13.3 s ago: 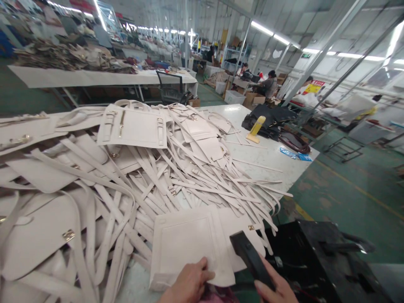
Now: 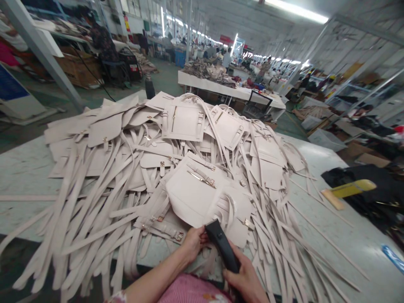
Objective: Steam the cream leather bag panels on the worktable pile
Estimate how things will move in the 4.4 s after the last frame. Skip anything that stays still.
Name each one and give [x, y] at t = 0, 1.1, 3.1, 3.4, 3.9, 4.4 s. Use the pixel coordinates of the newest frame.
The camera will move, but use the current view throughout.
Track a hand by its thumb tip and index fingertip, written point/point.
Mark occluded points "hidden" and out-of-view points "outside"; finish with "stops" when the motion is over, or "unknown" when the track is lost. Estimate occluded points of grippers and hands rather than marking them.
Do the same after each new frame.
black handheld steamer: [223, 246] [233, 259] [182, 210] [163, 214] [159, 214] [160, 223]
cream leather handbag with gold zippers: [201, 195] [204, 200] [192, 206] [188, 205] [186, 204] [188, 208]
left hand: [206, 226]/[208, 232] [214, 238]/[212, 232] [157, 211]/[154, 202] [155, 216]/[153, 205] [144, 212]/[145, 199] [148, 221]/[150, 211]
right hand: [227, 275]/[223, 239] [239, 288]/[232, 250] [181, 226]/[181, 198] [158, 222]/[156, 200] [154, 223]/[155, 201] [160, 235]/[162, 208]

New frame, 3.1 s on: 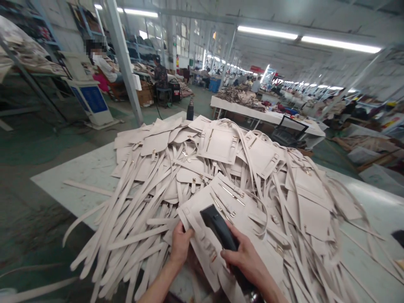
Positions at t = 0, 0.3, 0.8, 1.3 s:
black handheld steamer: [224, 236] [207, 234] [202, 233] [201, 242]
left hand: [195, 227]/[192, 217] [194, 232]/[191, 219] [185, 225]/[184, 212] [186, 235]/[187, 225]
right hand: [225, 254]/[223, 221] [204, 242]/[199, 217] [199, 241]/[197, 218] [202, 256]/[202, 226]

